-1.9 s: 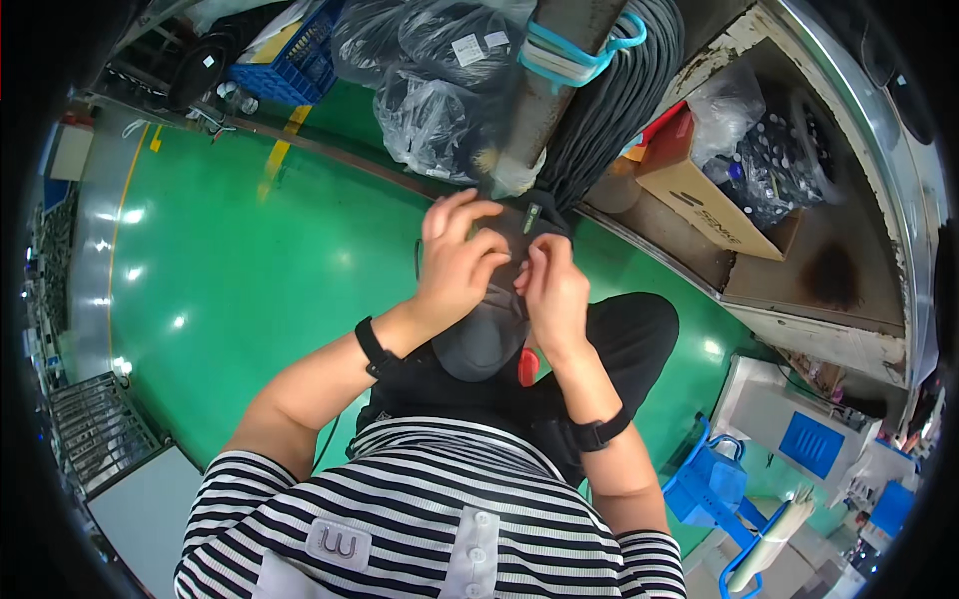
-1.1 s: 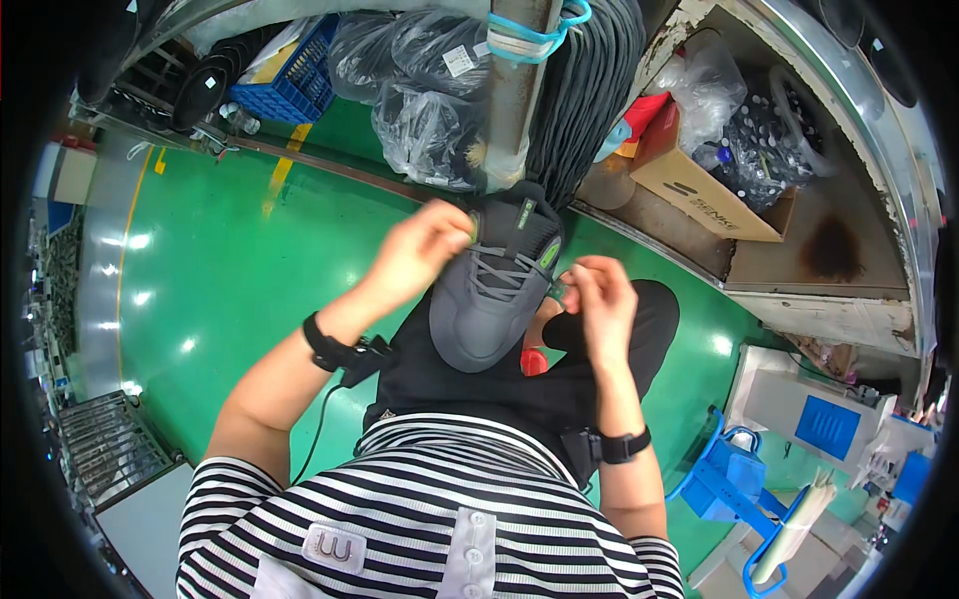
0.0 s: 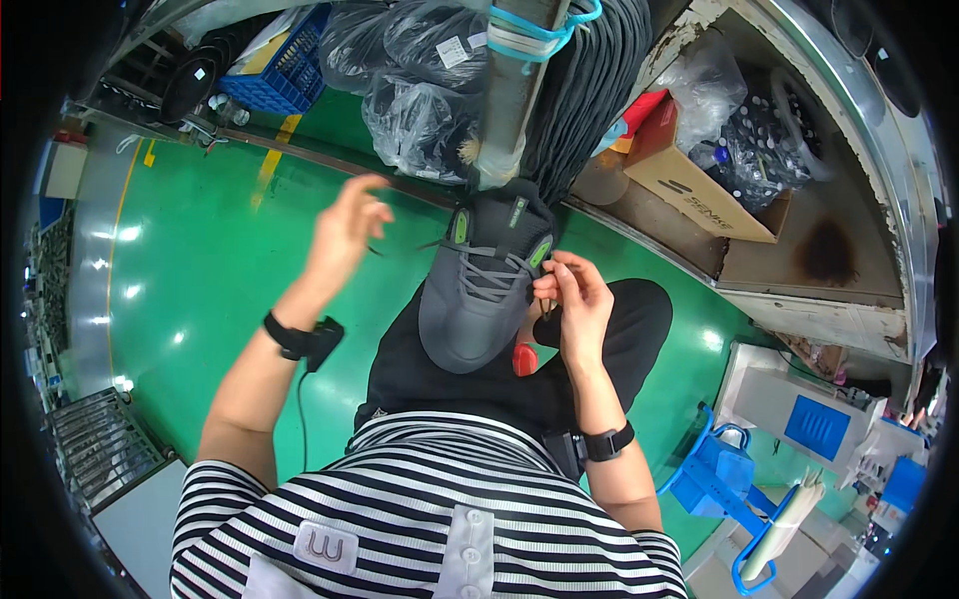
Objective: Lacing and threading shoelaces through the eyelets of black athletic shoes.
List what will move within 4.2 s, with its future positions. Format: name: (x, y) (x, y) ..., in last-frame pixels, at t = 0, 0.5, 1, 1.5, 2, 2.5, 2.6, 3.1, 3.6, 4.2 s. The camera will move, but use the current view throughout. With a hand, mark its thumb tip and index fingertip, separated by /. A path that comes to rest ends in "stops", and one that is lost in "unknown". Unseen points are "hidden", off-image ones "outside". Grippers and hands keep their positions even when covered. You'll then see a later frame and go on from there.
left hand: (371, 208)/(377, 207) (430, 241)/(429, 241) (354, 215)/(352, 211) (458, 239)/(454, 234) (458, 235)/(474, 227) (453, 239)/(459, 226) (456, 239)/(460, 225) (473, 238)/(482, 230) (477, 248)/(475, 242) (446, 233)/(456, 223)
right hand: (562, 268)/(562, 256) (520, 275)/(538, 282) (555, 279)/(553, 271) (553, 271)/(555, 269) (547, 282)/(548, 270) (550, 264)/(552, 257) (548, 257)/(551, 257) (552, 258)/(546, 233) (541, 262)/(548, 261) (491, 250)/(489, 235)

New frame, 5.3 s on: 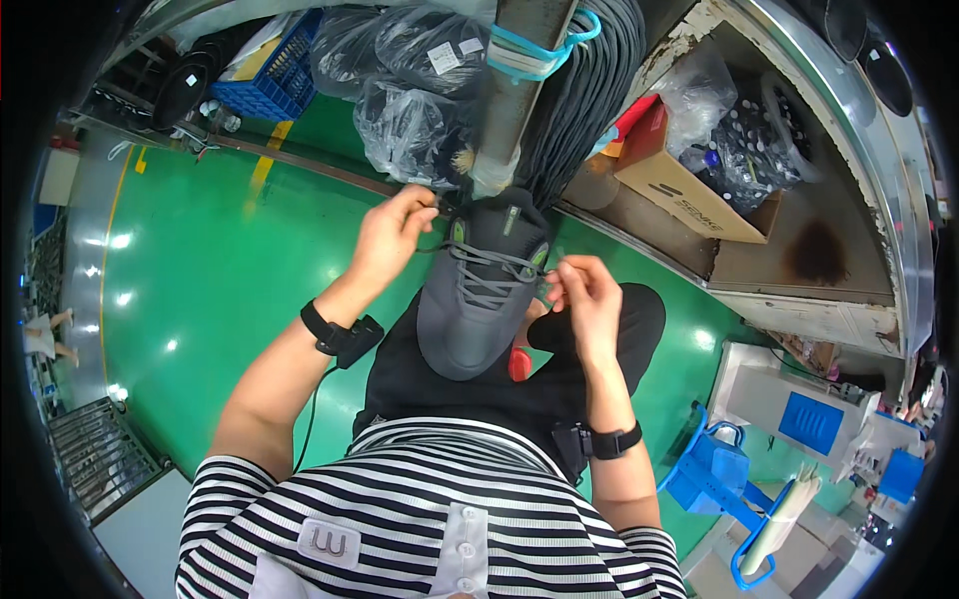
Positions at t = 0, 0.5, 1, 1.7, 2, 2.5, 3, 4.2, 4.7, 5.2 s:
black and grey shoe upper: (479, 288) (482, 288) (477, 287) (479, 287) (480, 288) (464, 296) (469, 296) (481, 285) (459, 343) hidden
grey shoelace: (489, 277) (489, 277) (486, 277) (486, 277) (486, 277) (464, 268) (468, 274) (491, 268) (545, 364) hidden
left hand: (431, 216)/(425, 211) (443, 229)/(437, 230) (447, 235)/(438, 238) (452, 236)/(460, 224) (444, 231)/(452, 224) (454, 234)/(466, 216) (460, 231)/(462, 215) (368, 154)/(384, 140) (401, 354)/(483, 232) unknown
right hand: (564, 274)/(560, 271) (552, 268)/(558, 270) (546, 258)/(548, 244) (525, 246)/(530, 244) (530, 252)/(538, 244) (475, 242)/(475, 235) (476, 241)/(477, 233) (596, 226)/(594, 223) (596, 282)/(579, 206) (838, 80)/(846, 64)

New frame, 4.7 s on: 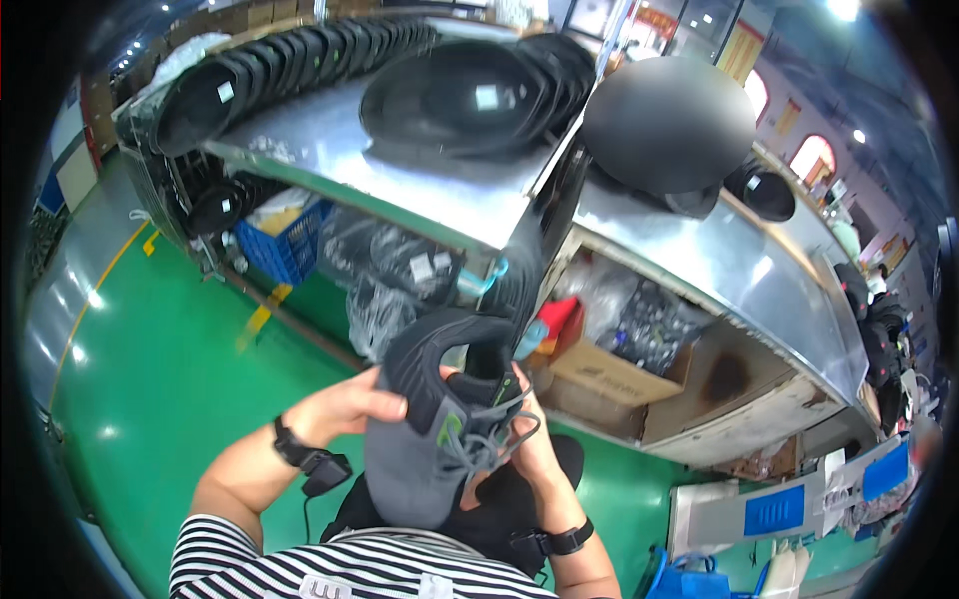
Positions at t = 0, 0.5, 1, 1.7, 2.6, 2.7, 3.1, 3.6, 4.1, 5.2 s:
black and grey shoe upper: (435, 419) (427, 85) (428, 119) (428, 119) (428, 119) (428, 119) (428, 119) hidden hidden hidden
black and grey shoe upper: hidden (688, 162) (712, 178) (442, 442) (442, 435) (442, 435) (442, 435) (442, 435) (448, 434) (440, 437)
grey shoelace: hidden hidden hidden hidden (418, 458) (413, 451) (433, 499) (417, 528) (415, 517) (403, 507)
left hand: (414, 397)/(451, 361) (477, 145)/(501, 115) (444, 204)/(474, 151) (458, 397)/(442, 372) (281, 328)/(323, 342) (247, 311)/(272, 325) (173, 428)/(179, 424) (181, 418)/(183, 426) (426, 441)/(426, 437) (423, 440)/(414, 448)
right hand: (511, 400)/(503, 364) (667, 243)/(676, 227) (718, 202)/(720, 197) (477, 419)/(500, 399) (507, 523)/(505, 524) (540, 515)/(535, 516) (663, 471)/(662, 465) (679, 479)/(674, 477) (467, 460)/(465, 463) (460, 455)/(467, 455)

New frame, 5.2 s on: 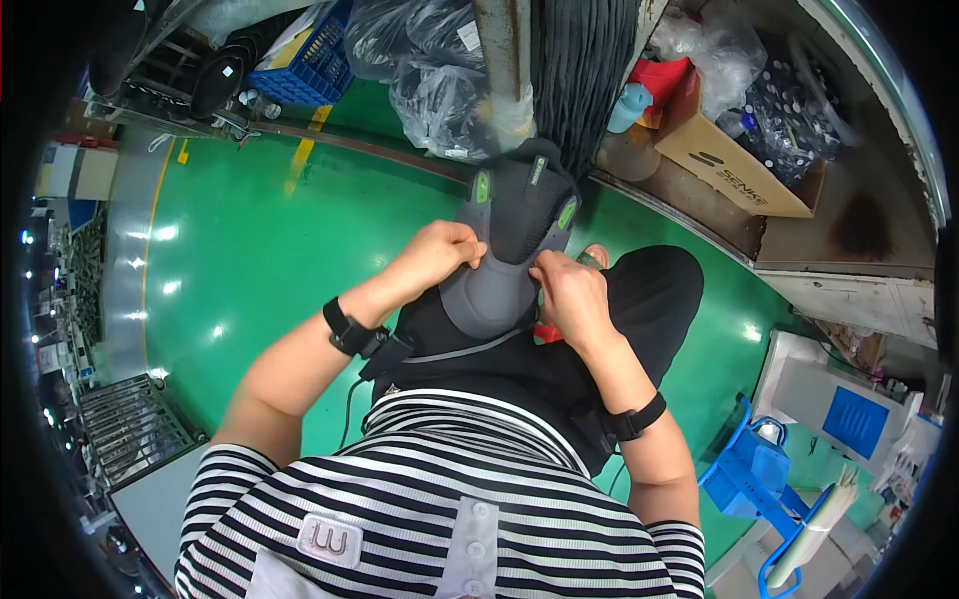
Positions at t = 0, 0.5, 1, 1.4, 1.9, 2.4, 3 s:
left hand: (483, 253)/(472, 265) (470, 263)/(483, 245) (487, 240)/(483, 232) (480, 249)/(483, 237) (490, 230)/(486, 233) (495, 234)/(490, 231) (497, 217)/(504, 208)
right hand: (535, 271)/(545, 272) (541, 278)/(540, 257) (543, 245)/(553, 237) (538, 245)/(544, 243) (548, 242)/(549, 245) (548, 244)/(548, 247) (528, 232)/(527, 220)

